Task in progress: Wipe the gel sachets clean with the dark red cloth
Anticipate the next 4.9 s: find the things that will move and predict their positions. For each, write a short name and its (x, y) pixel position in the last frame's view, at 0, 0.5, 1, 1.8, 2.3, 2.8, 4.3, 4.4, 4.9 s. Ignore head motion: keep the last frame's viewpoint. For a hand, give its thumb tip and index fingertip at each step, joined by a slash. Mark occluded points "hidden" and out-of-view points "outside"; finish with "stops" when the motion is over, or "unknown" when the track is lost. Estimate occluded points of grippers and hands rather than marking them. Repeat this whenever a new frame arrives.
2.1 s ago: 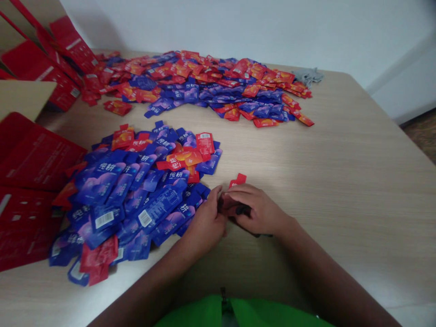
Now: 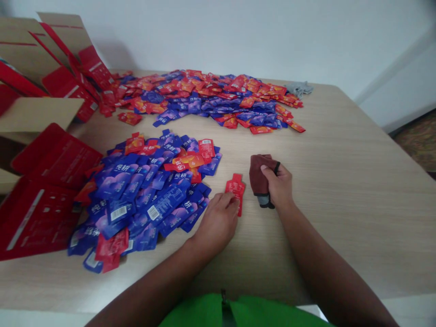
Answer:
dark red cloth: (261, 175) (236, 193) (235, 176) (228, 188) (230, 176) (227, 203) (232, 187) (232, 187) (233, 178)
red and orange gel sachet: (234, 193) (232, 196) (232, 192) (232, 176) (232, 193) (231, 184) (230, 201) (230, 201) (233, 196)
left hand: (236, 211)/(241, 205) (247, 224)/(245, 214) (246, 229)/(245, 215) (246, 232)/(245, 216) (247, 232)/(247, 214) (247, 234)/(247, 219) (248, 233)/(248, 214) stops
right hand: (262, 166)/(261, 161) (242, 197)/(228, 189) (243, 178)/(230, 170) (242, 196)/(228, 180) (241, 183)/(231, 169) (243, 205)/(226, 202) (235, 196)/(235, 181) (235, 196)/(237, 185) (237, 187)/(234, 176)

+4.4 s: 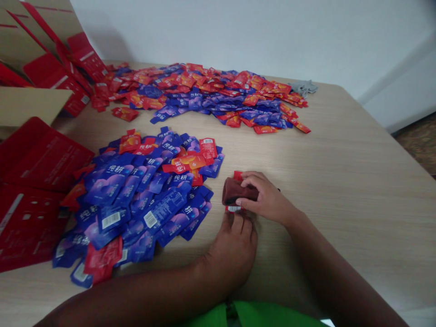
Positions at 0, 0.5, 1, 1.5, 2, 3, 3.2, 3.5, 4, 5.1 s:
dark red cloth: (236, 191) (238, 182) (237, 178) (237, 179) (238, 180) (246, 173) (248, 172) (249, 172) (249, 172) (252, 174)
red and orange gel sachet: (233, 205) (236, 200) (235, 198) (236, 198) (236, 198) (236, 193) (236, 192) (236, 192) (241, 195) (237, 192)
left hand: (253, 242)/(252, 220) (253, 242)/(252, 221) (253, 241)/(252, 221) (254, 240)/(252, 221) (253, 241)/(251, 221) (253, 241)/(252, 221) (252, 239)/(252, 221) (248, 236)/(252, 221) (241, 225)/(245, 217) (234, 213)/(238, 202)
right hand: (240, 201)/(242, 189) (242, 191)/(238, 179) (244, 189)/(237, 178) (243, 187)/(237, 176) (243, 189)/(236, 177) (247, 179)/(243, 170) (249, 176)/(247, 167) (250, 176)/(249, 167) (249, 178)/(247, 169) (254, 181)/(254, 170)

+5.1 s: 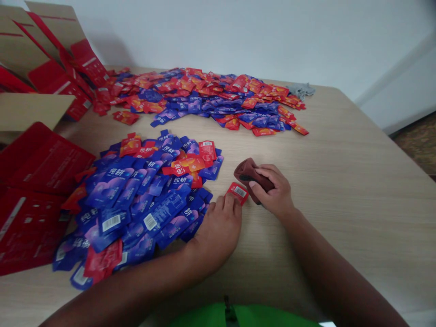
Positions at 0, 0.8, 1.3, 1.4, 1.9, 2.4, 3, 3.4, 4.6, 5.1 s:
dark red cloth: (251, 175) (252, 175) (241, 179) (246, 176) (237, 184) (234, 188) (236, 187) (234, 188) (235, 187) (242, 179)
red and orange gel sachet: (236, 193) (236, 197) (235, 198) (236, 196) (233, 199) (228, 199) (230, 199) hidden (230, 198) (235, 196)
left hand: (233, 215)/(237, 203) (238, 224)/(238, 214) (238, 223)/(238, 214) (238, 223)/(238, 214) (239, 223)/(239, 212) (238, 222)/(239, 210) (239, 223)/(239, 213) (239, 222)/(240, 210) (238, 222)/(240, 210) (238, 222)/(240, 214)
right hand: (253, 183)/(253, 171) (253, 180)/(253, 171) (245, 185)/(240, 176) (248, 181)/(245, 173) (240, 193)/(235, 182) (239, 198)/(234, 185) (241, 197)/(236, 183) (237, 197)/(232, 185) (238, 196)/(233, 183) (244, 186)/(239, 175)

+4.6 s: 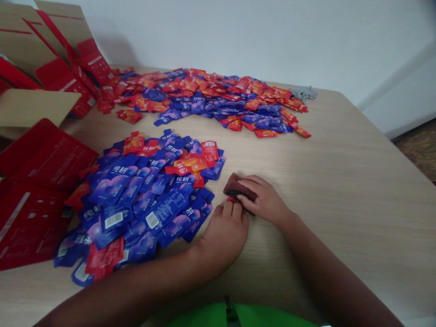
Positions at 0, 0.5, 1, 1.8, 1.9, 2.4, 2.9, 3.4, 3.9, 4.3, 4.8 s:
dark red cloth: (237, 188) (244, 180) (246, 177) (254, 166) (254, 165) (254, 166) (253, 166) (253, 166) (254, 166) (270, 164) (270, 166)
red and orange gel sachet: (232, 199) (237, 197) (238, 196) (239, 194) (239, 192) (175, 173) (162, 183) (148, 193) stops
red and orange gel sachet: (234, 124) (234, 124) (234, 124) (234, 124) (234, 124) (234, 124) (234, 124) (233, 120) (235, 118) (235, 151) (250, 209)
left hand: (240, 223)/(241, 210) (240, 223)/(241, 215) (240, 223)/(241, 215) (248, 218)/(239, 202) (243, 213)/(238, 200) (168, 184)/(169, 167) (193, 162)/(193, 152) (240, 133)/(234, 127) (237, 129)/(233, 125) (223, 151)/(216, 155) (257, 239)/(253, 227)
right hand: (239, 196)/(235, 184) (246, 186)/(241, 176) (248, 183)/(244, 174) (254, 169)/(256, 160) (255, 169)/(256, 160) (255, 170)/(256, 160) (253, 171)/(253, 161) (253, 171)/(253, 162) (253, 170)/(253, 160) (271, 159)/(270, 156) (272, 162)/(270, 157)

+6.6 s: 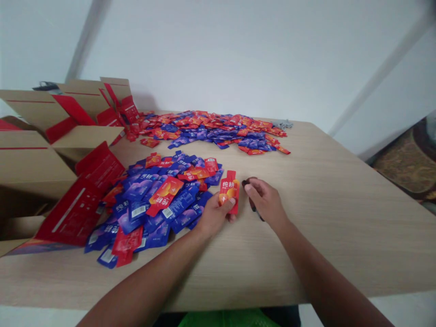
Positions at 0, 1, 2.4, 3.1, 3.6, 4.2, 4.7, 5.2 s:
red and orange gel sachet: (230, 191) (238, 218) (235, 213) (235, 209) (232, 205) (237, 196) (232, 184) (234, 185)
left hand: (235, 199)/(232, 202) (237, 202)/(232, 211) (227, 195)/(227, 207) (232, 195)/(229, 206) (229, 191)/(226, 201) (233, 196)/(226, 208) (227, 194)/(227, 206) (229, 195)/(228, 208)
right hand: (247, 187)/(246, 183) (238, 197)/(244, 210) (238, 199)/(241, 207) (241, 195)/(242, 203) (238, 196)/(241, 207) (245, 189)/(246, 200) (237, 195)/(241, 206) (236, 200)/(238, 208)

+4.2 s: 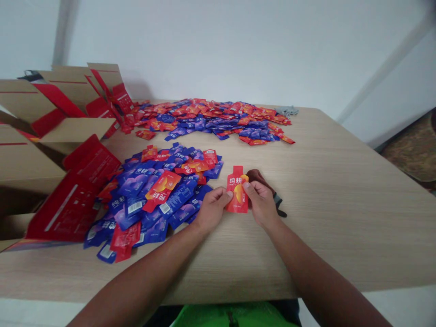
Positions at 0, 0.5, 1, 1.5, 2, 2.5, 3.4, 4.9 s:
dark red cloth: (261, 182) (261, 182) (261, 182) (261, 182) (261, 182) (261, 182) (251, 188) (258, 202)
red and orange gel sachet: (238, 191) (232, 179) (234, 180) (234, 180) (236, 183) (232, 186) (240, 203) (238, 195)
left hand: (233, 191)/(226, 203) (227, 188)/(227, 201) (229, 189)/(228, 203) (230, 192)/(229, 203) (232, 193)/(230, 203) (227, 189)/(225, 202) (239, 213)/(238, 204) (237, 217)/(243, 211)
right hand: (246, 183)/(247, 194) (238, 189)/(242, 201) (236, 195)/(239, 203) (234, 201)/(235, 203) (235, 203)/(236, 206) (239, 196)/(241, 204) (258, 186)/(255, 175) (256, 197)/(258, 183)

